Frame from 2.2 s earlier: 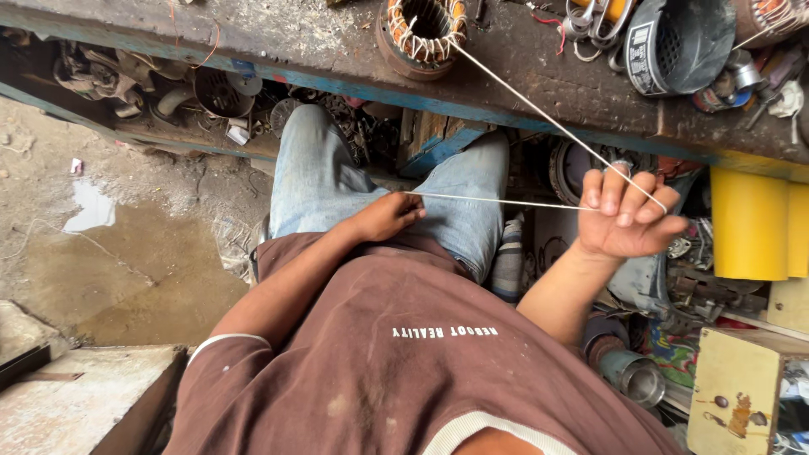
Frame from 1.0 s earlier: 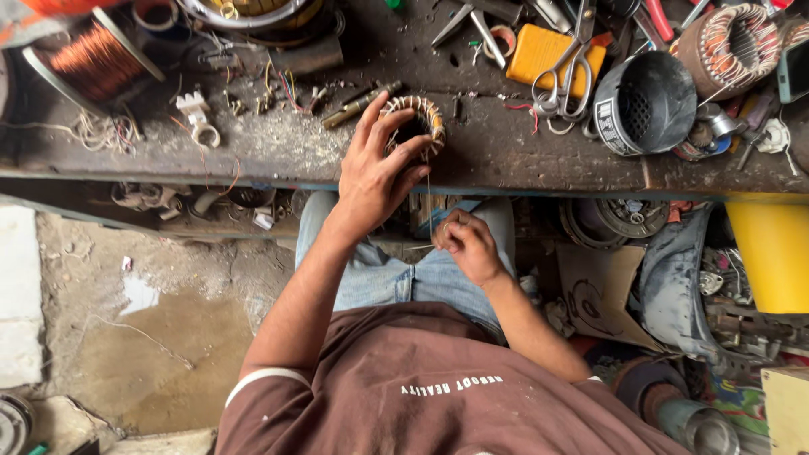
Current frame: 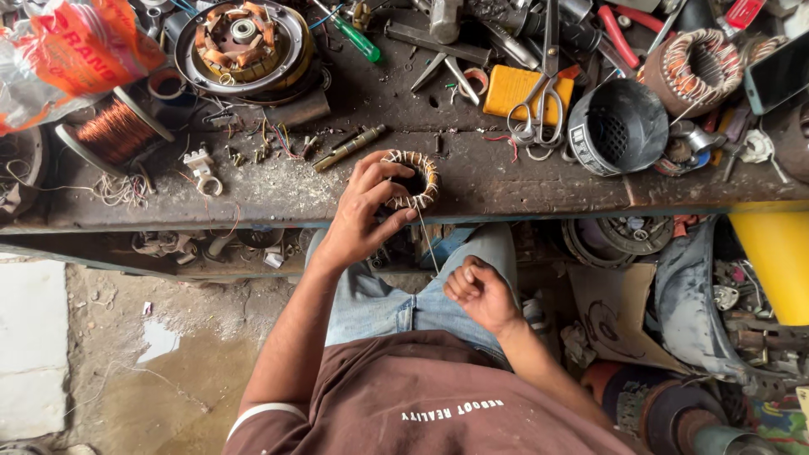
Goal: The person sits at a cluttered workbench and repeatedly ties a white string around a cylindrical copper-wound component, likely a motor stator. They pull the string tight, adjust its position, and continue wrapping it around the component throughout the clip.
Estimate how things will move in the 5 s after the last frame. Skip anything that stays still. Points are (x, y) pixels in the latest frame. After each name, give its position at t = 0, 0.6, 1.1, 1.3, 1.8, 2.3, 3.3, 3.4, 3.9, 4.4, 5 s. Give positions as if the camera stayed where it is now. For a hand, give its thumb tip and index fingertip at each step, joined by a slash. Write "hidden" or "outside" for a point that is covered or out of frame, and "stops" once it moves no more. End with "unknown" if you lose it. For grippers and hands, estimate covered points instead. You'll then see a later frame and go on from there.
white string: (430, 246) (408, 248) (405, 253) (417, 258) (417, 247) (400, 254) (383, 283) (393, 271) (399, 253) (392, 246) (412, 239)
left hand: (415, 216)/(403, 200) (404, 212)/(395, 200) (405, 298)/(400, 289) (400, 277)/(386, 249) (412, 250)/(396, 230) (398, 283)/(396, 296) (215, 283)/(233, 291) (251, 282)/(263, 288) (450, 323)/(451, 288) (439, 309)/(440, 274) (415, 306)/(412, 257)
right hand: (477, 268)/(475, 283) (385, 334)/(382, 325) (436, 282)/(437, 280) (418, 287)/(416, 264) (428, 290)/(425, 276) (429, 284)/(431, 267) (450, 264)/(446, 260) (440, 266)/(439, 259) (419, 321)/(412, 294) (429, 284)/(418, 278) (452, 265)/(452, 260)

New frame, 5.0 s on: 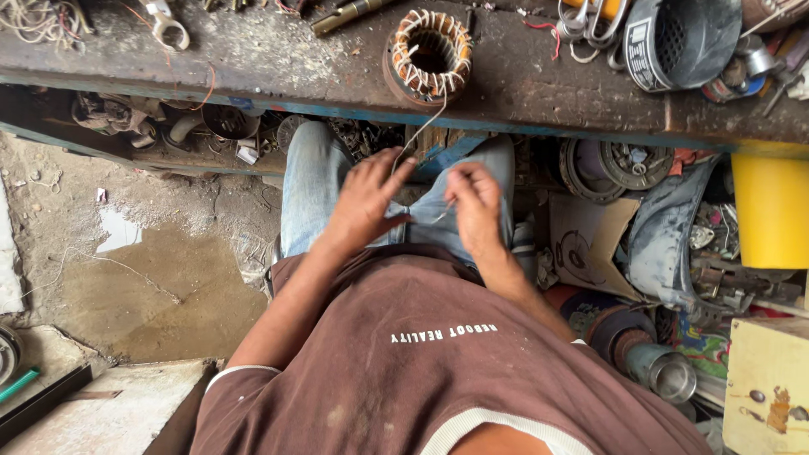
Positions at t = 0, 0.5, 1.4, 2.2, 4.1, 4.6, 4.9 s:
white string: (411, 142) (418, 142) (413, 170) (422, 153) (443, 160) (584, 96) (552, 180)
left hand: (405, 218)/(411, 162) (419, 162)/(427, 157) (429, 119)/(404, 60) (430, 103)/(413, 50) (508, 110)/(504, 112) (467, 275)/(471, 277) (438, 227)/(440, 229)
right hand: (453, 177)/(453, 172) (426, 205)/(429, 198) (479, 167)/(481, 161) (474, 137)/(478, 131) (458, 160)/(467, 131) (701, 164)/(630, 152) (637, 200)/(595, 194)

